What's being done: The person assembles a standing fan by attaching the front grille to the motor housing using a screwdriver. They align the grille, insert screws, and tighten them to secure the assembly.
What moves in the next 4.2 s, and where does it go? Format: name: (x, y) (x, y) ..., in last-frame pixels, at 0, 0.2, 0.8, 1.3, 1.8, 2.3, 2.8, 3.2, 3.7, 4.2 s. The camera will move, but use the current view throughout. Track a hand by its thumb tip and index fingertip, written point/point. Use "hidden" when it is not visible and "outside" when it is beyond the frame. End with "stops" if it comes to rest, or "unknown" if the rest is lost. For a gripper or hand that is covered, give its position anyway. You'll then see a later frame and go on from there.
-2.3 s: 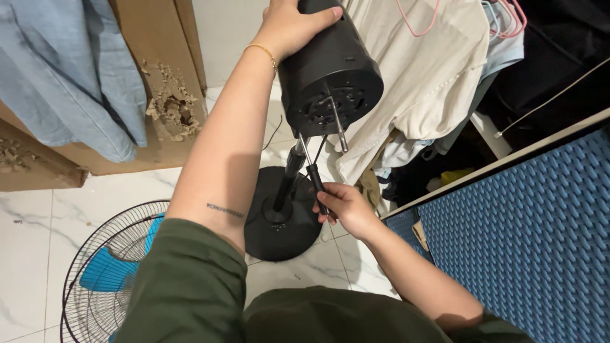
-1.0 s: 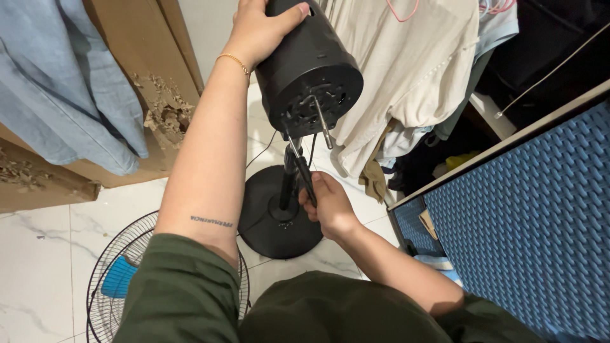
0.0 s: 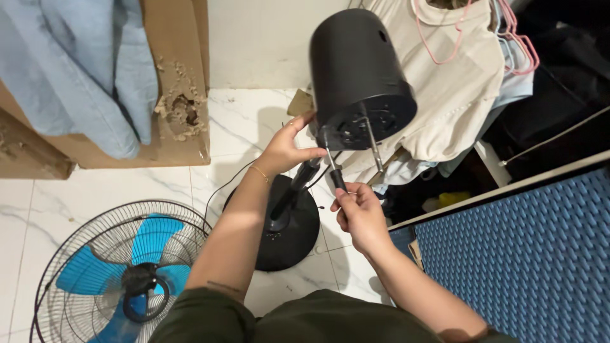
black standing fan motor housing on stand: (360, 81) (361, 78) (351, 75) (341, 73) (343, 72) (336, 78) (328, 80) stops
left hand: (326, 154)/(315, 108) (318, 152)/(314, 113) (293, 73)/(302, 59) (295, 82)/(287, 61) (298, 82)/(287, 62) (288, 89)/(280, 66) (278, 90)/(277, 66) stops
right hand: (340, 191)/(340, 188) (341, 190)/(341, 188) (342, 191)/(340, 189) (354, 186)/(357, 173) (346, 191)/(356, 183) (339, 195)/(343, 189) (337, 190)/(344, 184) (349, 180)/(346, 175) (341, 184)/(336, 201) (345, 186)/(340, 189)

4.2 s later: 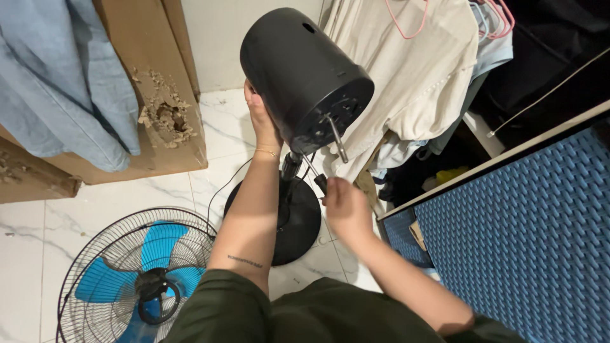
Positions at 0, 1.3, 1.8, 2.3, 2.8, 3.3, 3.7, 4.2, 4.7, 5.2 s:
black-handled screwdriver: (320, 180) (327, 186) (323, 188) (319, 185) (321, 181) (320, 181) (315, 189) (317, 187) (323, 193) (389, 123)
black standing fan motor housing on stand: (305, 79) (295, 83) (295, 87) (296, 86) (295, 84) (298, 84) (301, 87) (300, 84) (305, 75) (307, 74)
left hand: (252, 98)/(255, 72) (244, 99)/(253, 77) (245, 101)/(259, 78) (247, 101)/(257, 77) (246, 101)/(252, 78) (246, 101)/(255, 80) (251, 100)/(259, 75) (250, 96)/(256, 72) (300, 143)/(277, 108) (290, 135)/(285, 114)
right hand: (331, 183)/(328, 186) (324, 189)/(316, 190) (322, 191)/(314, 195) (322, 190)/(317, 196) (321, 190)/(322, 189) (322, 194)/(330, 195) (322, 182)/(312, 195) (323, 180)/(307, 191) (323, 188)/(311, 193) (362, 139)/(373, 123)

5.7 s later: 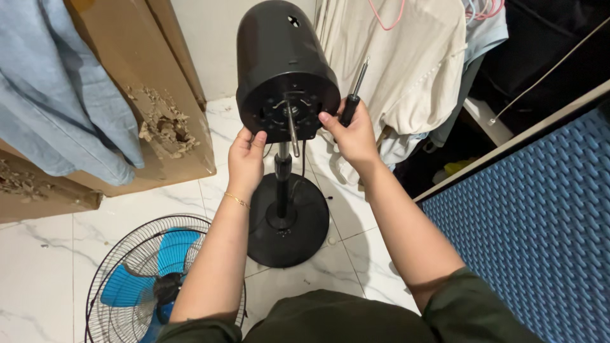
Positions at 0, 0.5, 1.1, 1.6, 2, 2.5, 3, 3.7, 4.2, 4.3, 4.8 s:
black-handled screwdriver: (353, 99) (341, 116) (344, 201) (310, 283) (301, 285) (317, 292) stops
black wire fan grille with center ring: (169, 297) (169, 297) (169, 297) (169, 297) (152, 292) (129, 282) (131, 283) (247, 138) (301, 85) (301, 77) (293, 71)
black standing fan motor housing on stand: (286, 72) (284, 77) (293, 56) stops
left hand: (264, 133)/(263, 119) (271, 141)/(265, 124) (172, 237)/(157, 230) outside outside outside outside (127, 300)/(123, 265) (192, 204)/(188, 177) (194, 191)/(191, 166) (179, 165)/(188, 159)
right hand: (322, 114)/(336, 108) (312, 137)/(324, 117) (336, 197)/(332, 200) (303, 286)/(309, 281) (301, 286)/(304, 282) (290, 259)/(293, 263) (283, 232)/(276, 222) (416, 183)/(403, 173) (442, 142)/(429, 136) (437, 134)/(425, 128) (421, 121)/(412, 115)

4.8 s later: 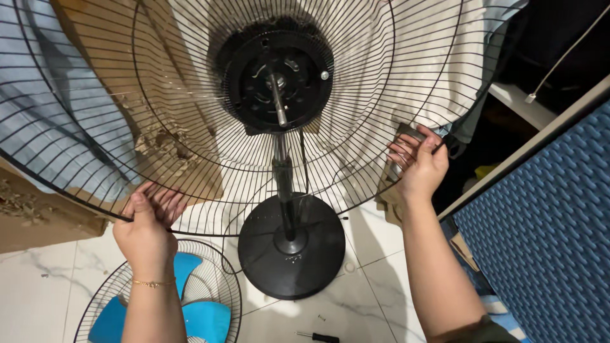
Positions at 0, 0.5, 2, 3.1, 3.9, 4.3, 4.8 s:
black-handled screwdriver: (320, 337) (320, 337) (375, 268) (335, 120) (328, 125) stops
left hand: (135, 191)/(152, 183) (138, 185)/(153, 181) (135, 177)/(150, 173) (126, 182)/(140, 176) (112, 178)/(125, 174) stops
right hand: (433, 136)/(421, 129) (414, 127)/(404, 120) (360, 265)/(363, 263) (324, 85)/(335, 102) (317, 92)/(329, 99) (314, 91)/(327, 99) (312, 90)/(323, 101)

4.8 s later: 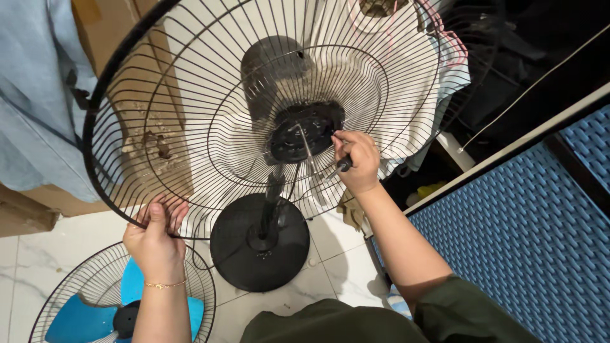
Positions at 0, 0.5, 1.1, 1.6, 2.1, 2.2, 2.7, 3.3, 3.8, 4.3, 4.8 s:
black-handled screwdriver: (342, 165) (337, 164) (344, 154) (344, 154) (369, 177) (369, 177) (367, 167) (365, 164) (367, 165) (364, 161) (362, 162)
right hand: (333, 138)/(344, 150) (331, 137)/(342, 149) (333, 131)/(345, 145) (331, 134)/(345, 148) (365, 186)/(368, 176) (369, 190)/(374, 176) (367, 177)/(373, 162) (364, 175)/(371, 159) (367, 176)/(374, 160) (363, 176)/(370, 157) (361, 176)/(368, 157)

